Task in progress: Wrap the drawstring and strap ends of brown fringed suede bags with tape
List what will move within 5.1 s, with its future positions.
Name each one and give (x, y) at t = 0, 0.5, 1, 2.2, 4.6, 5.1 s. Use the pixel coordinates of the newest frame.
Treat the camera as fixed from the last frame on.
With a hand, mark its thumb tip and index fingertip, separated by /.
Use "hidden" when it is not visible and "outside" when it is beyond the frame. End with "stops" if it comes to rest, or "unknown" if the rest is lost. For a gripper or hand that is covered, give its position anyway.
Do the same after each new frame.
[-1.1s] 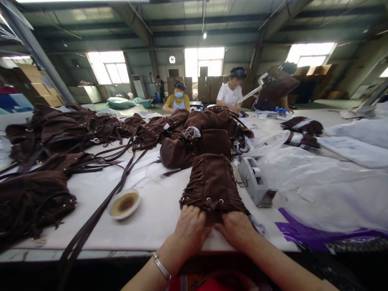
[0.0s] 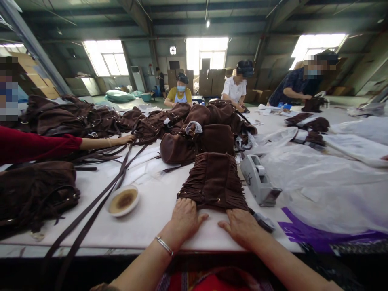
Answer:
left hand: (207, 214)/(195, 208) (192, 198)/(196, 202) (218, 214)/(215, 221) (216, 200)/(217, 203) (222, 211)/(224, 214) (221, 211)/(224, 214)
right hand: (220, 221)/(227, 217) (219, 218)/(214, 218) (214, 207)/(214, 218) (236, 222)/(232, 212) (238, 194)/(235, 194) (241, 202)/(239, 198)

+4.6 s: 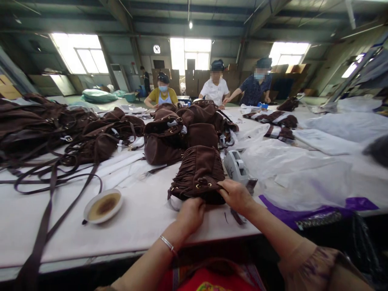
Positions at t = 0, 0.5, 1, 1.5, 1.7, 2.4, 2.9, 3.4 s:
brown fringed suede bag: (199, 174) (198, 175) (199, 173) (196, 175) (194, 175) (191, 177) (194, 177) (199, 177)
left hand: (205, 205)/(207, 208) (205, 206)/(208, 208) (210, 197)/(212, 197) (201, 207)/(202, 209) (204, 212)/(199, 212) (192, 203)/(197, 208) (199, 199)/(202, 203) (199, 200)/(205, 201)
right hand: (219, 188)/(217, 188) (223, 195)/(221, 191) (228, 195)/(227, 196) (227, 196)/(225, 197) (225, 196)/(224, 198) (196, 209)/(186, 206) (217, 233)/(204, 230) (218, 220)/(213, 221)

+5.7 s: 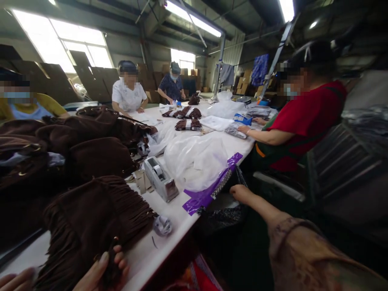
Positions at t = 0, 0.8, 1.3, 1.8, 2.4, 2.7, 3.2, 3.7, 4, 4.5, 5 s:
brown fringed suede bag: (97, 226) (89, 232) (83, 237) (72, 246) (75, 245) (81, 242) (85, 239) (91, 235) (85, 238) (89, 236) (81, 242)
white tissue paper sheet: hidden (227, 193) (136, 261) (123, 281) outside outside outside (108, 288) (106, 290) (114, 286) outside
right hand: (231, 188)/(231, 191) (232, 194)/(235, 194) (140, 231)/(154, 228) (120, 263)/(128, 251) unknown

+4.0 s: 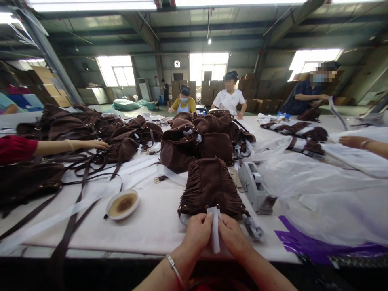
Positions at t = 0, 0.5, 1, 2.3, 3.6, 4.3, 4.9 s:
white tissue paper sheet: (215, 227) (217, 230) (212, 228) (205, 228) (203, 219) (205, 229) (205, 230)
piece of clear tape: hidden hidden hidden (273, 193) (202, 215) (205, 216) hidden
left hand: (211, 213)/(215, 225) (212, 215)/(215, 220) (210, 215)/(214, 220) (210, 214)/(210, 221) (204, 224)/(200, 209) (206, 218)/(207, 221) (208, 215)/(207, 218)
right hand: (214, 217)/(209, 221) (220, 216)/(219, 223) (215, 225)/(209, 221) (274, 192)/(274, 195) (202, 211)/(209, 221) (211, 216)/(209, 210) (216, 214)/(215, 220)

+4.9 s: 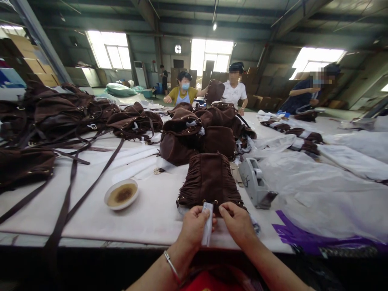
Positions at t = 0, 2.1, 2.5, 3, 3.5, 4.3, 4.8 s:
white tissue paper sheet: (207, 222) (209, 217) (207, 218) (209, 219) (209, 210) (209, 219) (208, 215)
piece of clear tape: hidden hidden (272, 199) (211, 220) (207, 213) hidden hidden
left hand: (211, 208)/(209, 211) (217, 214)/(212, 222) (215, 215)/(212, 222) (211, 219)/(214, 226) (208, 221)/(212, 224) (213, 217)/(215, 225) (211, 213)/(215, 219)

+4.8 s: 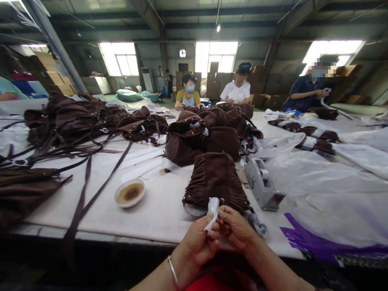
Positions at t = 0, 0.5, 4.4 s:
brown fringed suede bag: (216, 182) (217, 177) (209, 174)
white tissue paper sheet: (212, 214) (217, 213) (201, 199)
left hand: (215, 212)/(218, 218) (216, 224)/(218, 221) (175, 186)/(177, 187)
right hand: (217, 211)/(220, 217) (231, 212)/(223, 203) (218, 268)/(212, 258)

